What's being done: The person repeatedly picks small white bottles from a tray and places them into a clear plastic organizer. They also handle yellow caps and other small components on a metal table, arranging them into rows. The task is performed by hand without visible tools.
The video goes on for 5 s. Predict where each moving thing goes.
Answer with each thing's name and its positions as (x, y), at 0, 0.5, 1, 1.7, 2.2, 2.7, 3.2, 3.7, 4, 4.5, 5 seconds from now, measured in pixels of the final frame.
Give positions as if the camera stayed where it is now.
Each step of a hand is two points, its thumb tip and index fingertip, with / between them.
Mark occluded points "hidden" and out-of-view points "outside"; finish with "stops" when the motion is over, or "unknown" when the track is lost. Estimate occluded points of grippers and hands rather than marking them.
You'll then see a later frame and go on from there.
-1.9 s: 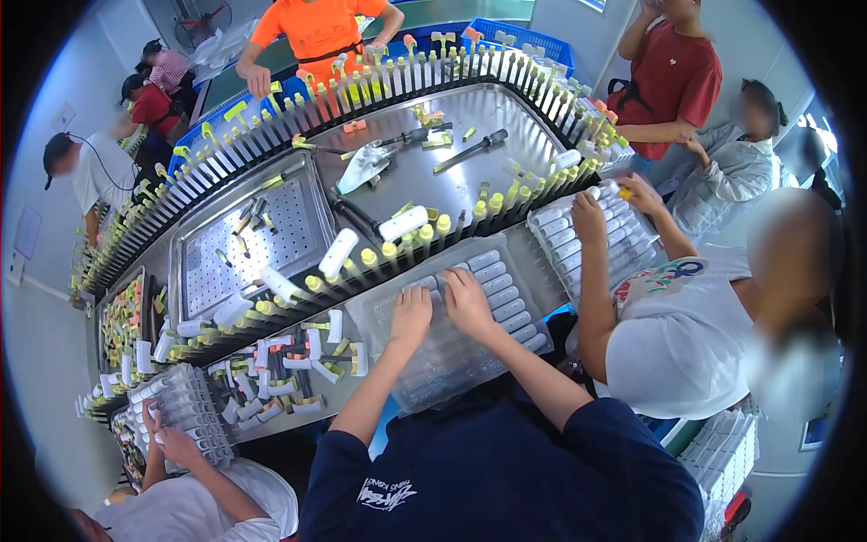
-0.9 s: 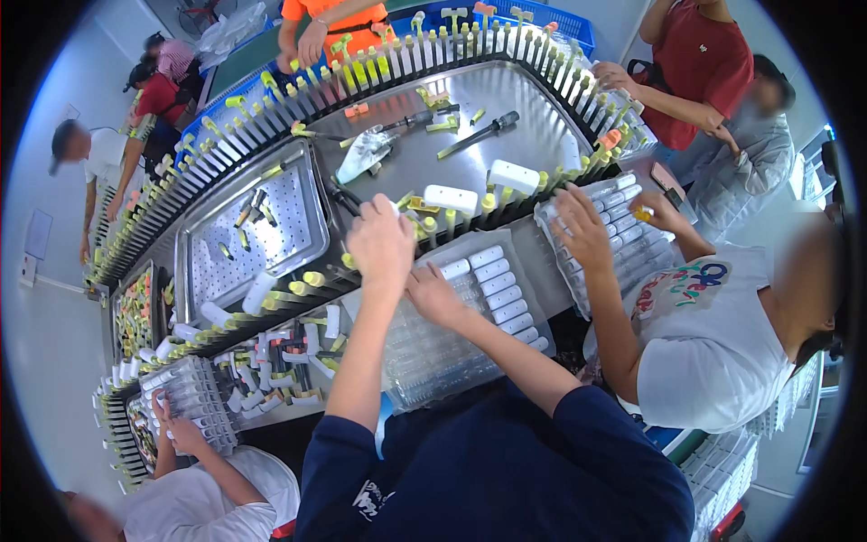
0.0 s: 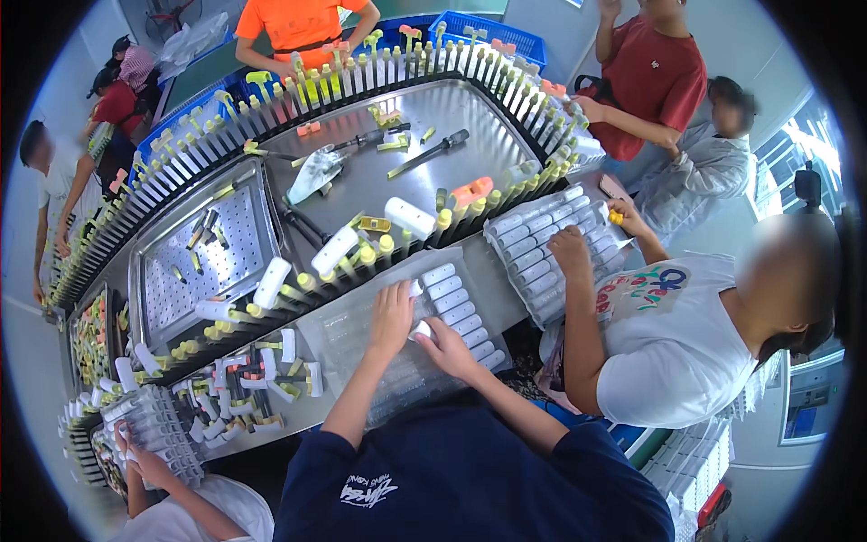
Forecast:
white plastic bottle: (413, 289) (363, 290) (361, 261) (359, 233) hidden hidden hidden hidden hidden hidden hidden
white plastic bottle: (421, 331) (381, 228) (313, 266) (313, 266) (313, 266) (313, 266) hidden hidden hidden hidden hidden
white plastic bottle: (439, 274) (439, 274) (439, 274) (449, 267) (300, 274) (236, 299) hidden hidden hidden hidden hidden
white plastic bottle: (444, 287) (444, 287) (444, 287) (444, 287) (444, 287) (444, 287) (444, 287) (444, 287) (452, 288) (431, 334) (430, 331)
white plastic bottle: (492, 359) (492, 359) (492, 359) (492, 359) (491, 357) (475, 308) (391, 225) (413, 304) (413, 304) (413, 304) hidden
left hand: (414, 297)/(407, 281) (373, 299)/(349, 273) (419, 208)/(399, 203) (444, 275)/(442, 267) (298, 295)/(287, 269) (251, 307)/(223, 290) (305, 352)/(291, 335) (452, 293)/(452, 283) (446, 298)/(444, 283) (443, 332)/(429, 325) (443, 330)/(428, 324)
right hand: (418, 337)/(424, 319) (384, 241)/(383, 214) (384, 335)/(378, 303) (489, 370)/(481, 360) (491, 368)/(486, 348) (474, 305)/(478, 284) (380, 228)/(391, 205) (443, 359)/(438, 340) (463, 357)/(461, 344) (456, 357)/(456, 340) (458, 353)/(463, 338)

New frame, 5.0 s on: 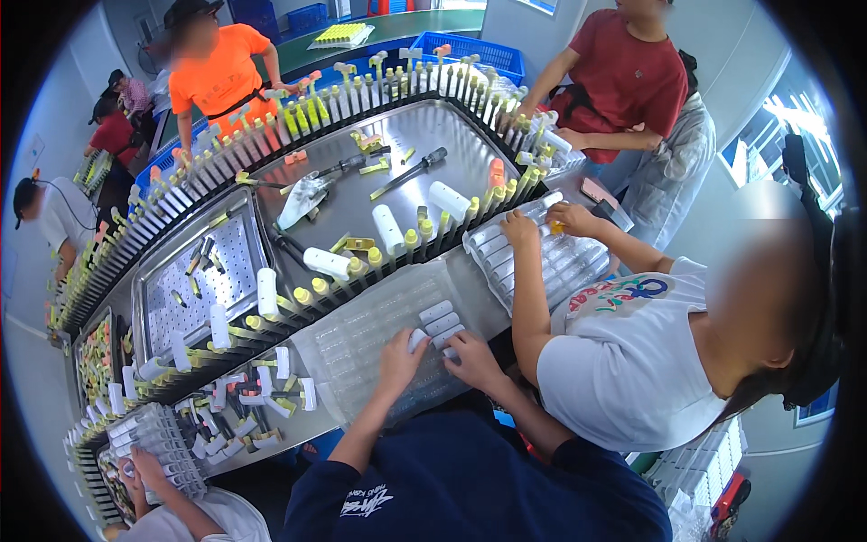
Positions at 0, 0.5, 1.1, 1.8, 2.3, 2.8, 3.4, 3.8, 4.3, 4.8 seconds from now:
white plastic bottle: (416, 340) (399, 236) (374, 233) (277, 279) (271, 292) (271, 292) hidden hidden hidden hidden
white plastic bottle: (436, 312) (436, 312) (436, 312) (436, 312) (436, 312) (444, 307) (359, 239) (330, 252) (255, 306) (255, 306)
white plastic bottle: (451, 352) (461, 347) (463, 350) (470, 232) (385, 214) (390, 222) (390, 222) hidden hidden hidden
white plastic bottle: (458, 363) (458, 363) (458, 363) (458, 363) (458, 363) (452, 367) (460, 360) (409, 280) (319, 258) (308, 275)
left hand: (428, 339)/(414, 334) (412, 255)/(408, 226) (381, 247)/(377, 228) (298, 289)/(275, 276) (430, 322)/(432, 307) (443, 311)/(441, 298) (364, 246)/(347, 236) (338, 249)/(321, 253) (356, 344)/(353, 331) (440, 330)/(437, 319)
right hand: (444, 360)/(448, 345) (462, 337)/(464, 334) (456, 349)/(457, 349) (451, 231)/(468, 226) (370, 235)/(374, 207) (455, 365)/(450, 353) (459, 365)/(459, 350) (397, 291)/(404, 262) (300, 307)/(286, 280) (435, 357)/(433, 340)

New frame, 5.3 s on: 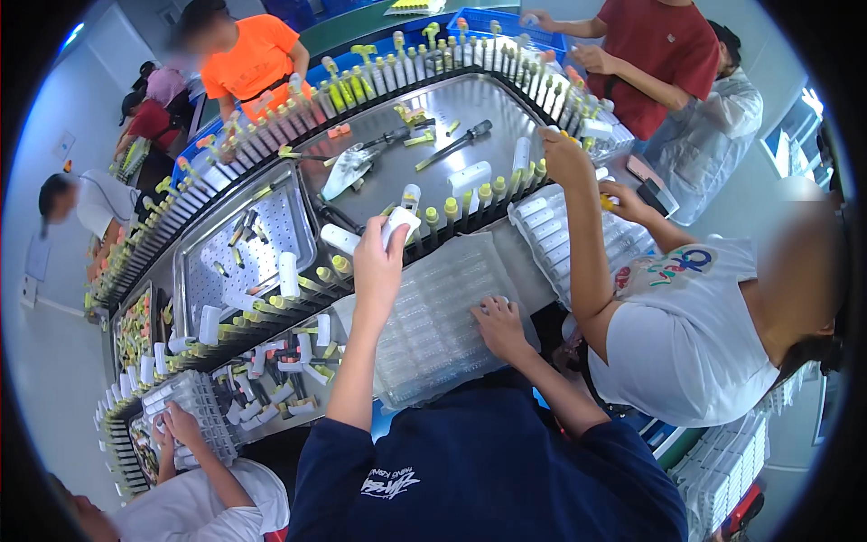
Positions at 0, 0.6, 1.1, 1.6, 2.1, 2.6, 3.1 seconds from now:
white plastic bottle: (400, 226) (319, 254) (263, 273) (226, 302) (192, 331) hidden hidden
white plastic bottle: (499, 304) (493, 303) (486, 303) (486, 310) (473, 316) (379, 217) hidden
left hand: (401, 224)/(386, 221) (320, 259)/(311, 237) (267, 275)/(254, 270) (230, 306)/(218, 295) (200, 332)/(181, 329) (392, 373)/(385, 363) (382, 394)/(378, 387)
right hand: (480, 327)/(476, 313) (482, 321)/(479, 308) (485, 293)/(481, 281) (482, 297)/(477, 287) (461, 300)/(459, 298) (368, 235)/(358, 217) (278, 285)/(277, 269)

